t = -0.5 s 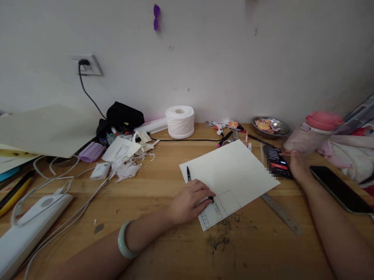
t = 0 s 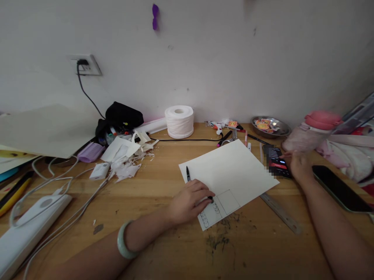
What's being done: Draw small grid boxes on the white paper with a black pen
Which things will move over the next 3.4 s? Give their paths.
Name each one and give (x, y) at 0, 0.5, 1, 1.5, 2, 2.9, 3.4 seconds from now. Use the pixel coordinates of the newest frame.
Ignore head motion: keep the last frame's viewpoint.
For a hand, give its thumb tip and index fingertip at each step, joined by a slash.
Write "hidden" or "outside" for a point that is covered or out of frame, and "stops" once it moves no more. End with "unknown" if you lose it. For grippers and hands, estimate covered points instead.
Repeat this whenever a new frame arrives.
left hand: (209, 200)/(216, 196) (209, 201)/(215, 197) (209, 201)/(215, 197) (209, 200)/(213, 197) (208, 200)/(209, 197) (202, 194)/(204, 193) (200, 193)/(201, 188)

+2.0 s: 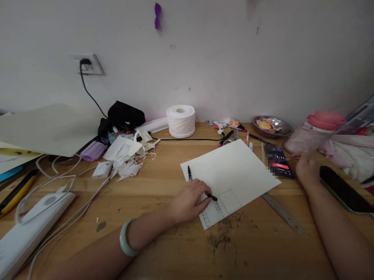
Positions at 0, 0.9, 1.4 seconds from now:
left hand: (209, 199)/(210, 196) (203, 193)/(205, 192) (201, 192)/(203, 187)
right hand: (303, 152)/(290, 159) (303, 155)/(289, 161) (253, 162)/(248, 167)

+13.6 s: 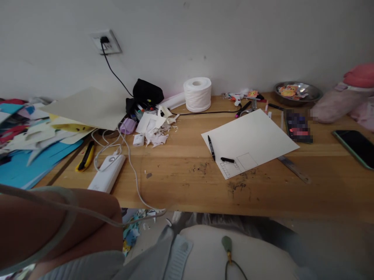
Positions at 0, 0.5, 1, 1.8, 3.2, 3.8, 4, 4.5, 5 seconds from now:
black pen: (211, 147) (211, 147) (211, 147) (267, 116) (271, 155) stops
black pen cap: (227, 160) (227, 160) (227, 160) (229, 163) (236, 168) (238, 169) stops

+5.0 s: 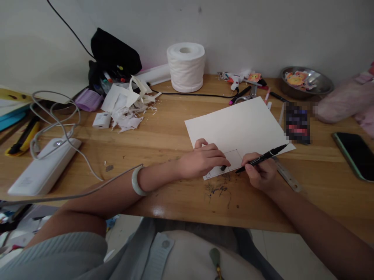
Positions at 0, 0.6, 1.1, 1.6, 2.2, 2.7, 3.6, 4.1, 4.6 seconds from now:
black pen: (262, 158) (261, 159) (260, 165) (260, 165) (256, 176) (255, 173) (251, 184) (245, 191) (244, 195)
right hand: (244, 165)/(242, 168) (245, 165)/(243, 169) (242, 172)/(240, 172) (242, 172)/(239, 172) (238, 175)/(233, 176) (237, 175)/(233, 176) (233, 178)/(229, 179) (230, 184)/(227, 183) (232, 188)/(226, 186)

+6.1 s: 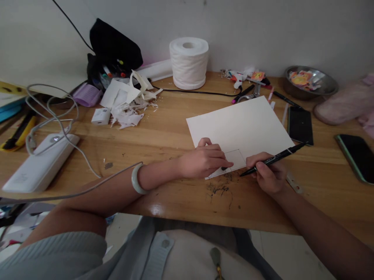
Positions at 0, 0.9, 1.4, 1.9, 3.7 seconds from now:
black pen: (273, 159) (264, 141) (263, 140) hidden (250, 192)
right hand: (257, 163)/(248, 167) (256, 144)/(251, 145) (264, 142)/(257, 136) unknown

